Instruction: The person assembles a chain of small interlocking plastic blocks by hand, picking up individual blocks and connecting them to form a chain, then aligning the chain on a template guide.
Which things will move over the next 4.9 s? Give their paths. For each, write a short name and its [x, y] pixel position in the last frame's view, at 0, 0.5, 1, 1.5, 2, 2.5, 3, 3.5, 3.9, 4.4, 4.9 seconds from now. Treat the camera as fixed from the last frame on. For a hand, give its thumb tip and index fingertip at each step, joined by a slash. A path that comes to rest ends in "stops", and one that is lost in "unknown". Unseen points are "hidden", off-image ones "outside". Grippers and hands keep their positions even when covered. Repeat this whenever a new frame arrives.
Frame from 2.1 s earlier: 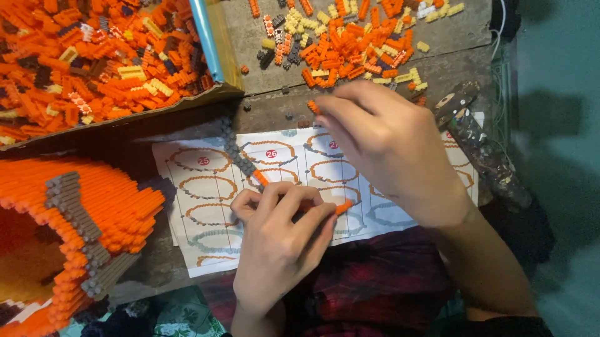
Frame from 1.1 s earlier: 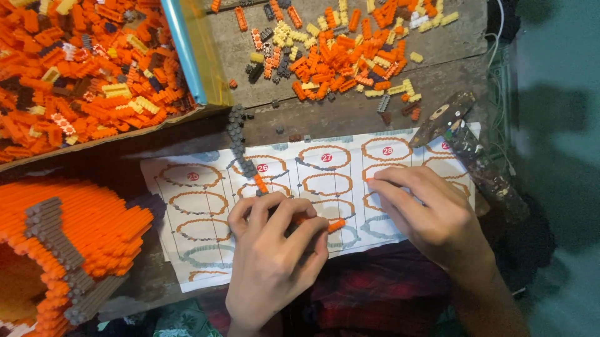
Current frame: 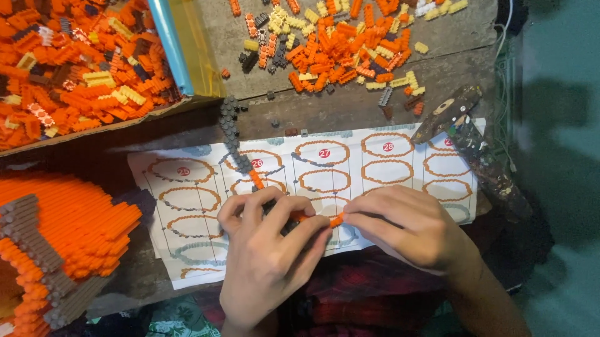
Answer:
gray and orange block chain: [257, 181] [256, 180] [257, 179] [258, 180] [245, 190] [247, 188] stops
small orange block: hidden hidden hidden hidden hidden [406, 97] [384, 150] [365, 197] [361, 206] [346, 214] [345, 214]
left hand: [330, 233]/[326, 224] [330, 230]/[326, 216] [330, 231]/[326, 218] [331, 233]/[330, 217] [332, 235]/[339, 217] [330, 238]/[335, 222] stops
right hand: [354, 232]/[351, 220] [353, 232]/[349, 219] [353, 234]/[347, 217] [357, 237]/[346, 218] [423, 100]/[417, 86] [417, 101]/[411, 86] [403, 193]/[388, 168] [382, 223]/[370, 200] [369, 223]/[367, 210] [357, 229]/[356, 219] [355, 231]/[355, 219]

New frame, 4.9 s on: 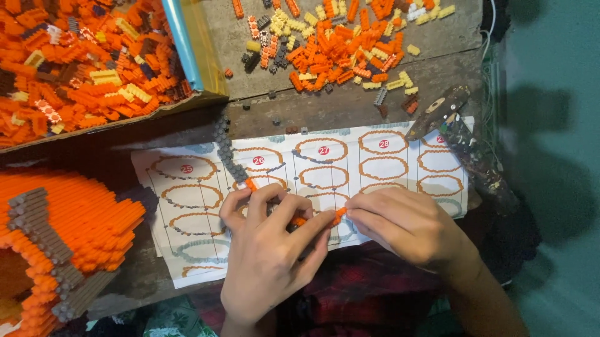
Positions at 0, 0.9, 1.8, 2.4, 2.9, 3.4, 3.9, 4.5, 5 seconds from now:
small orange block: hidden hidden hidden [363, 192] hidden hidden hidden hidden [344, 212]
right hand: [354, 225]/[354, 213] [373, 154]/[368, 141] [396, 187]/[392, 165] [378, 220]/[371, 197] [376, 194]/[361, 161] [376, 195]/[356, 157] [376, 192]/[357, 156] [377, 195]/[361, 163] [358, 227]/[356, 211]

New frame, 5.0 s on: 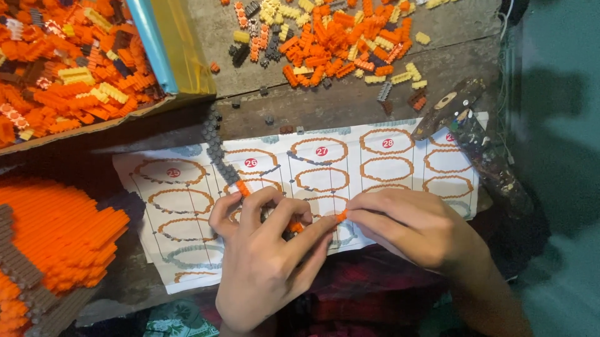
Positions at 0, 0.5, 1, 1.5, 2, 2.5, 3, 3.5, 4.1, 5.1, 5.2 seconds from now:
small orange block: hidden hidden hidden hidden hidden hidden [313, 105] [337, 227] [330, 231] hidden hidden
left hand: [330, 238]/[335, 218] [330, 237]/[333, 218] [328, 242]/[334, 223] [326, 242]/[331, 228] [326, 243]/[328, 232] [319, 245]/[317, 239] [310, 257]/[317, 244] [318, 243]/[323, 238] [319, 248]/[322, 242] [320, 247]/[325, 237] [320, 248]/[327, 235]
right hand: [358, 231]/[356, 214] [358, 230]/[354, 215] [359, 234]/[350, 220] [366, 232]/[342, 218] [366, 139]/[359, 137] [337, 75]/[339, 73] [321, 108]/[318, 108] [352, 231]/[345, 224] [345, 235]/[340, 233] [301, 69]/[298, 53] [293, 62]/[295, 53]

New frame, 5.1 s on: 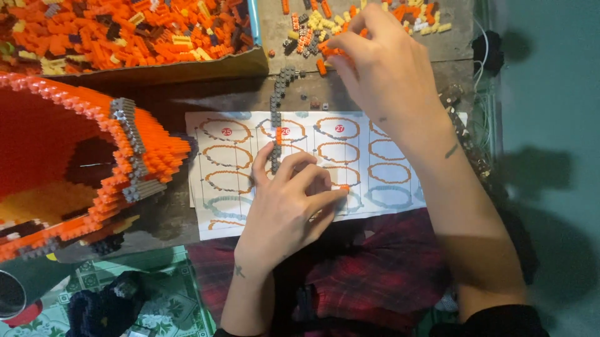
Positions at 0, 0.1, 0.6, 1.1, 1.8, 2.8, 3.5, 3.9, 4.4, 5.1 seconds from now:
gray and orange block chain: [277, 139] [277, 138] [281, 140] [282, 142] [280, 142] [277, 141] [276, 141] [280, 139] [275, 140] [270, 150]
small orange block: [325, 51] [326, 51] [340, 124] [353, 190] [346, 189] hidden hidden hidden hidden hidden
left hand: [337, 205]/[343, 195] [337, 206]/[344, 193] [337, 201]/[342, 191] [338, 206]/[344, 193] [335, 202]/[340, 194] [332, 204]/[338, 174] [336, 206]/[346, 184] [340, 201]/[343, 189] [341, 198]/[345, 178] [348, 199]/[338, 182]
right hand: [337, 58]/[337, 45] [331, 55]/[335, 46] [373, 180]/[362, 172] [362, 202]/[359, 191] [358, 203]/[350, 189] [334, 58]/[340, 54] [324, 67]/[326, 62] [395, 175]/[392, 160] [387, 176]/[382, 163] [386, 177]/[381, 162]

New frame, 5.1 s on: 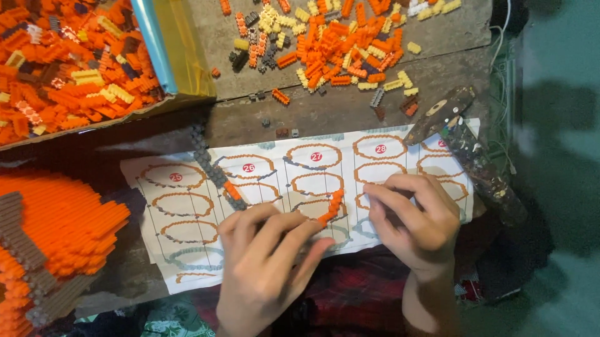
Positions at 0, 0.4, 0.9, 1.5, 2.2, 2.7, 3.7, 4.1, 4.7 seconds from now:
left hand: [330, 242]/[317, 226] [321, 245]/[324, 230] [323, 236]/[329, 212] [323, 236]/[329, 213] [324, 235]/[328, 212] [325, 237]/[329, 212] [321, 243]/[332, 216] [316, 258]/[330, 230] [322, 243]/[327, 230]
right hand: [376, 199]/[369, 186] [368, 205]/[360, 198] [350, 218]/[340, 207] [347, 218]/[340, 209] [350, 218]/[346, 210] [355, 218]/[350, 210] [361, 204]/[372, 201] [362, 204]/[366, 199] [364, 206]/[363, 202]

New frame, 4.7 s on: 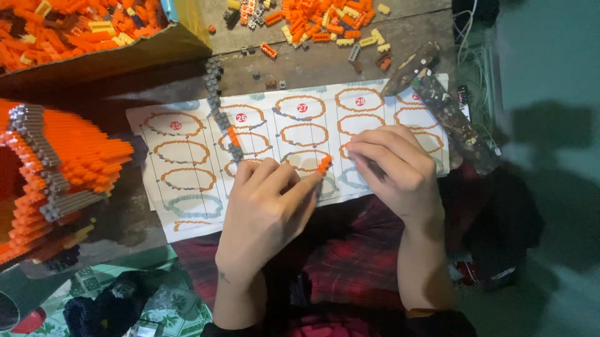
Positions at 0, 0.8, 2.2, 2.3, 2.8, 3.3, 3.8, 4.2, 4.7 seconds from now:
gray and orange block chain: [233, 139] [235, 139] [231, 135] [231, 134] [235, 134] [234, 135] [232, 131] [233, 133] [230, 154]
small orange block: [345, 150] [329, 155] hidden hidden hidden hidden hidden hidden hidden
left hand: [313, 188]/[317, 173] [318, 178]/[322, 160] [314, 175]/[317, 157] [314, 174]/[316, 156] [316, 174]/[316, 157] [316, 175]/[318, 157] [317, 171]/[321, 151] [318, 168]/[323, 146] [323, 169]/[322, 154]
right hand: [352, 155]/[350, 147] [340, 166]/[333, 155] [336, 29]/[342, 6] [332, 25]/[331, 18] [315, 28]/[313, 21] [308, 26]/[307, 21] [358, 119]/[352, 108] [353, 163]/[353, 148] [349, 157]/[354, 145]

